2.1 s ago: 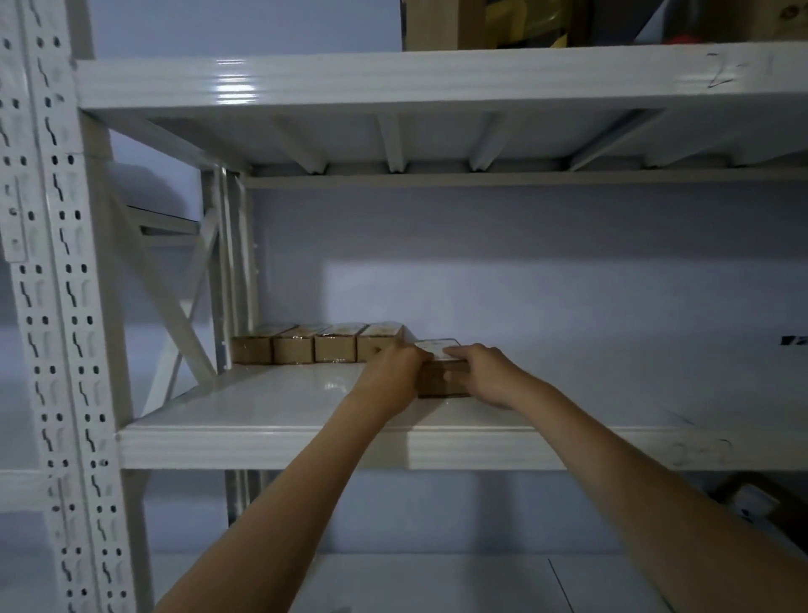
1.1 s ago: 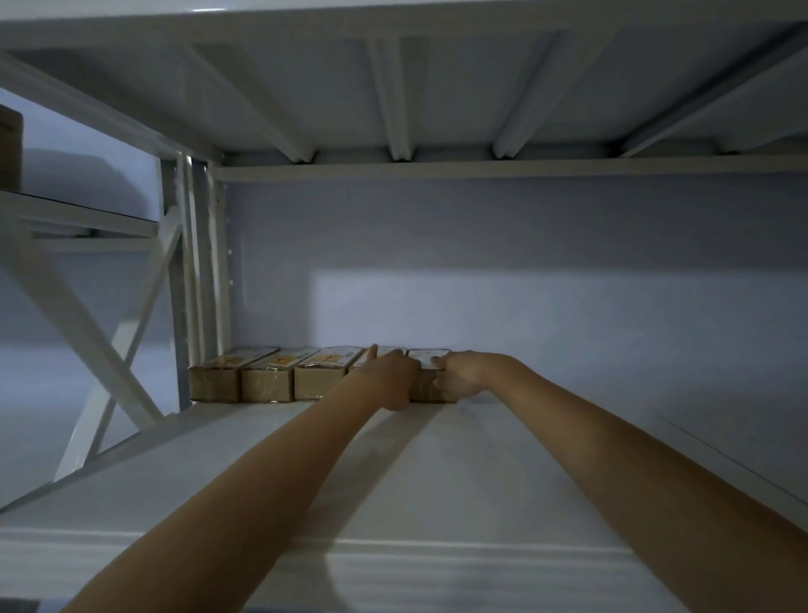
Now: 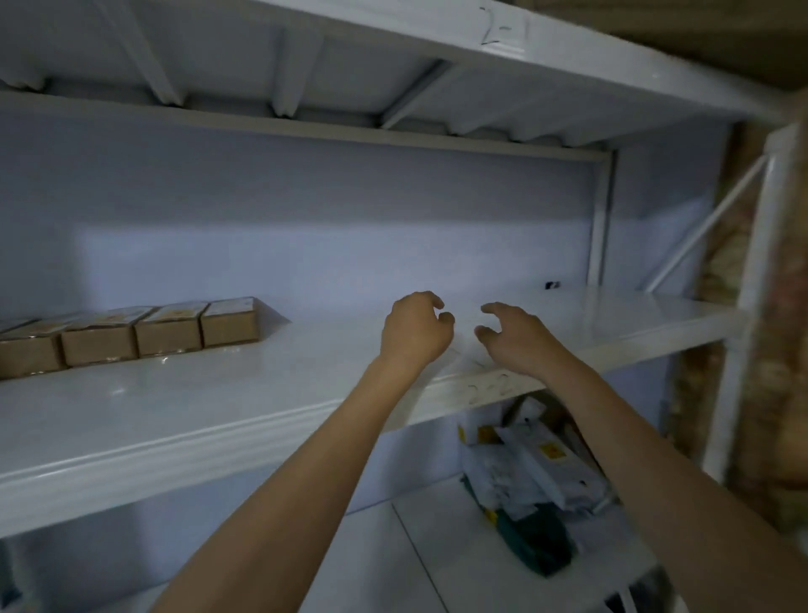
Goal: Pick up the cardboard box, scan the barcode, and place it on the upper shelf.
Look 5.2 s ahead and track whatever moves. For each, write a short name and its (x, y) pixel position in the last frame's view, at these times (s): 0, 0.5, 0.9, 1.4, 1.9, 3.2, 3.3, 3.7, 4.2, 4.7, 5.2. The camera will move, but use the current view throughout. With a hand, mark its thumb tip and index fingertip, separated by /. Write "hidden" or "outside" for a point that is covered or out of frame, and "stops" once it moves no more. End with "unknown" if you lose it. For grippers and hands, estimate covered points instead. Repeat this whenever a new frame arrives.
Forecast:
taller cardboard box with white label: hidden (615, 431) (615, 431) (615, 431) (615, 427) (412, 537) (384, 550) (277, 583) (218, 609) outside outside
left hand: (444, 312)/(442, 303) (647, 425)/(662, 447) (624, 422)/(634, 434) (598, 411)/(610, 421) (615, 410)/(606, 416) (400, 522)/(387, 508) (373, 537)/(359, 523) (253, 571)/(252, 569) outside outside outside
right hand: (474, 323)/(481, 302) (739, 427)/(743, 439) (704, 430)/(715, 442) (654, 412)/(662, 413) (634, 419)/(628, 425) (417, 533)/(411, 506) (387, 547)/(384, 518) (275, 584)/(280, 552) (205, 610)/(225, 574) outside/(248, 605) outside/(289, 587)

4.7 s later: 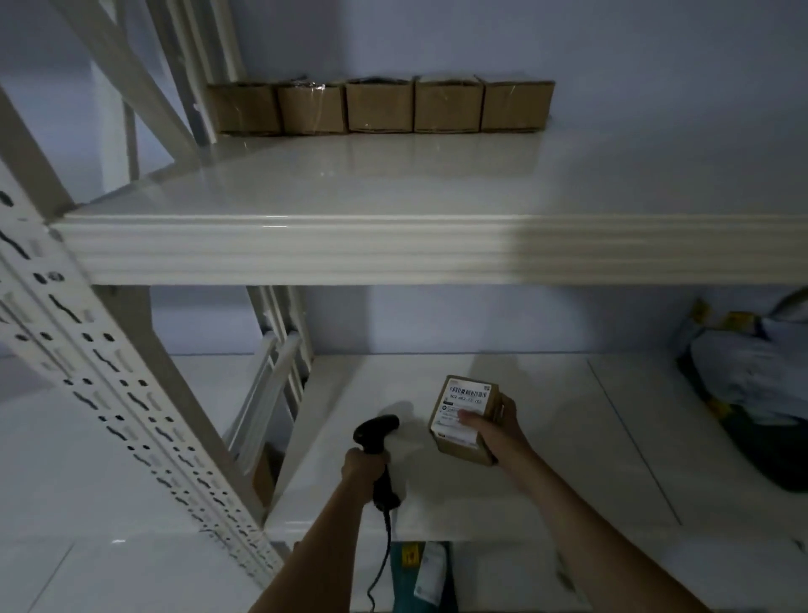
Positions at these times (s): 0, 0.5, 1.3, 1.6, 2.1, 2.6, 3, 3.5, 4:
taller cardboard box with white label: (465, 418) (498, 419) (518, 399) (518, 395) (516, 398) (513, 397) (507, 397) (506, 398) (500, 395)
black barcode scanner: (377, 458) (413, 406) (456, 403) (458, 404) (451, 405) (447, 402) (440, 403) (436, 405) (427, 402)
left hand: (386, 460)/(374, 464) (434, 410)/(431, 406) (470, 410)/(467, 421) (472, 411)/(469, 420) (469, 412)/(464, 419) (470, 412)/(456, 420) (462, 414)/(448, 420) (457, 416)/(446, 419) (448, 414)/(436, 417)
right hand: (454, 415)/(472, 400) (488, 422)/(520, 401) (506, 416)/(549, 387) (507, 414)/(548, 385) (506, 416)/(546, 389) (502, 415)/(542, 388) (496, 416)/(536, 387) (493, 415)/(536, 386) (486, 411)/(529, 382)

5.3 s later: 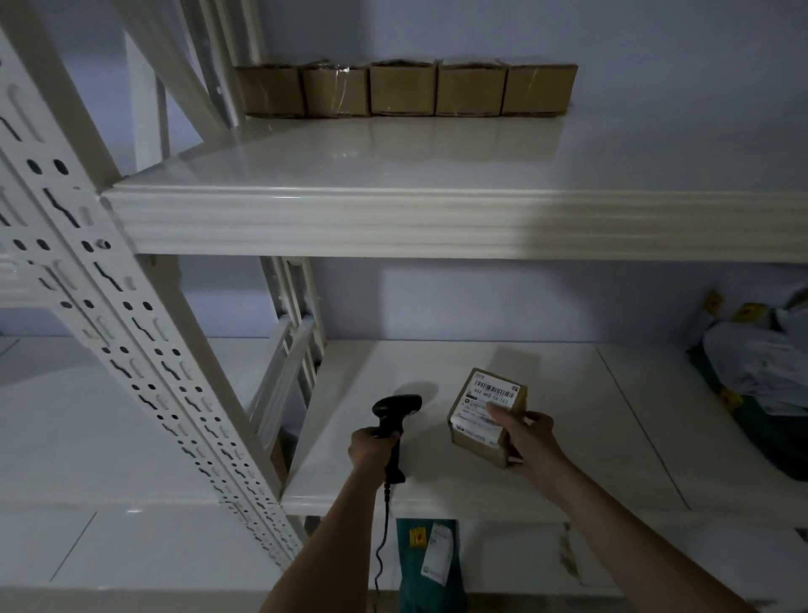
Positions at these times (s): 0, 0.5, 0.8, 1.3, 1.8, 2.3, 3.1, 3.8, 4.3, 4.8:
taller cardboard box with white label: (487, 416) (471, 423) (489, 407) (690, 405) outside (687, 69) (578, 91) (586, 86) (588, 76) (588, 76)
left hand: (396, 432)/(386, 433) (379, 441)/(371, 440) (464, 381)/(478, 377) (787, 455)/(753, 384) outside (730, 35)/outside (571, 43)/(564, 46) (601, 51)/(586, 43) outside outside
right hand: (485, 408)/(514, 414) (474, 406)/(481, 412) (500, 390)/(489, 408) (773, 446)/(748, 382) outside (757, 40)/outside (609, 59)/(611, 48) (613, 49)/(626, 8) outside outside

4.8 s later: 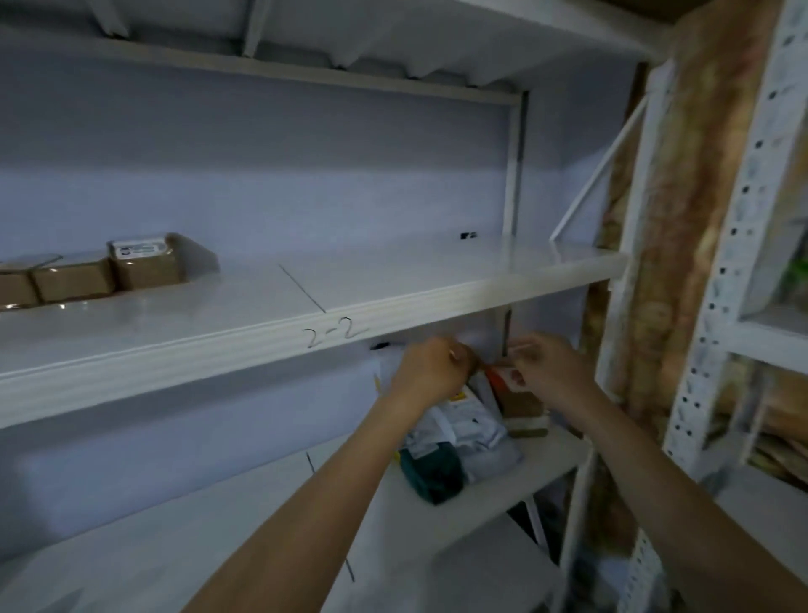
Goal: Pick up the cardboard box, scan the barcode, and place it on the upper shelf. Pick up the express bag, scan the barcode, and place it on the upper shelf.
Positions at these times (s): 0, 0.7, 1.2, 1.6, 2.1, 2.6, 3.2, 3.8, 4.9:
wide gray express bag with yellow sticker: (465, 415) (465, 415) (455, 408) (456, 407) (407, 424) (261, 513) (119, 570) (122, 568) (130, 560)
left hand: (461, 355)/(456, 373) (448, 417)/(447, 421) (442, 400)/(431, 401) (452, 393)/(441, 398) (420, 408)/(404, 412) (262, 503)/(247, 506) (15, 597)/(41, 608) outside (3, 589)/(2, 600)
right hand: (511, 351)/(502, 348) (510, 402)/(509, 408) (476, 387)/(478, 383) (462, 384)/(471, 385) (417, 407)/(411, 404) (264, 505)/(257, 497) (103, 562)/(105, 552) (98, 559)/(107, 555) (77, 592)/(118, 549)

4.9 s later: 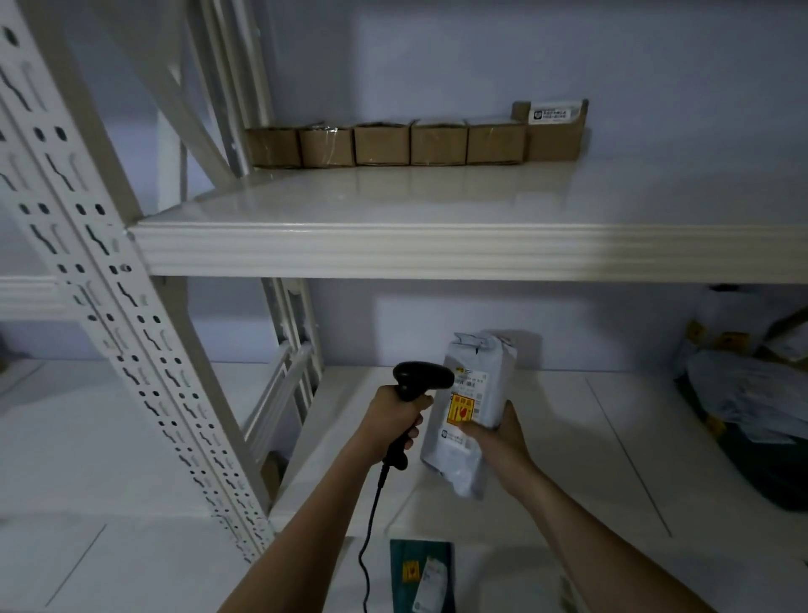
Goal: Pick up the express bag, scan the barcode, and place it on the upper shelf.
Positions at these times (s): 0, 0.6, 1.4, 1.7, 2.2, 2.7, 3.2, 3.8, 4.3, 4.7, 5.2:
black barcode scanner: (409, 404) (417, 410) (371, 450) (376, 455) (374, 445) stops
wide gray express bag with yellow sticker: (468, 412) (470, 415) (487, 445) (481, 444) (530, 433) outside outside (770, 128) (652, 148) (642, 147) (735, 144)
left hand: (427, 401)/(425, 408) (434, 408)/(434, 415) (381, 452)/(374, 457) (378, 457)/(370, 466) (505, 406)/(519, 407) outside outside (705, 92)/(694, 94) (608, 136)/(589, 136) (602, 140)/(585, 142) (767, 71)/(736, 62)
right hand: (458, 424)/(478, 403) (460, 428)/(481, 406) (490, 436)/(495, 432) (491, 430)/(498, 426) (560, 416)/(532, 415) outside outside (790, 83)/(739, 120) (659, 140)/(640, 151) (653, 117)/(629, 148) outside

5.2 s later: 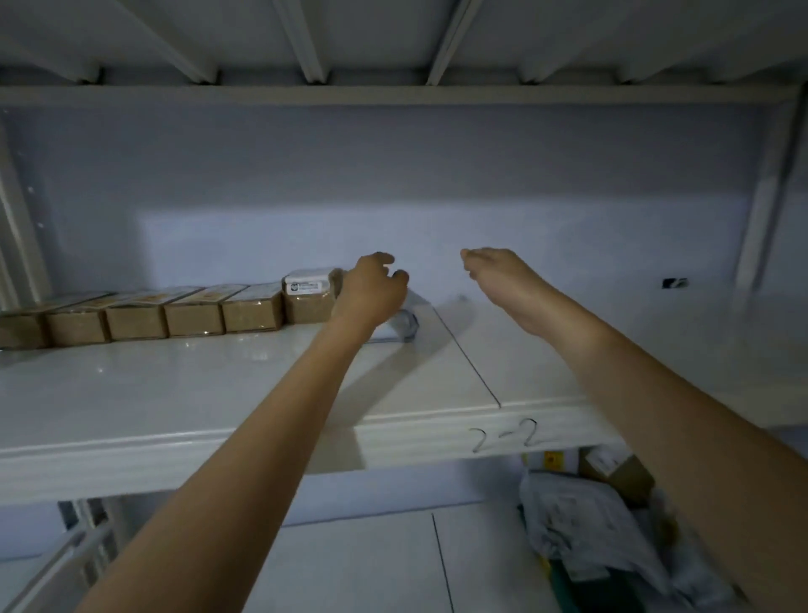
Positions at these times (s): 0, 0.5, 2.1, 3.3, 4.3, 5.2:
narrow gray express bag with yellow sticker: (688, 556) (688, 556) (695, 524) (504, 609) outside outside
left hand: (400, 271)/(394, 260) (700, 423)/(743, 432) (688, 534)/(701, 542) outside/(502, 606) outside outside
right hand: (462, 251)/(461, 257) (782, 422)/(763, 434) (699, 543)/(707, 550) (518, 603)/(509, 592) (223, 609)/(232, 598) outside

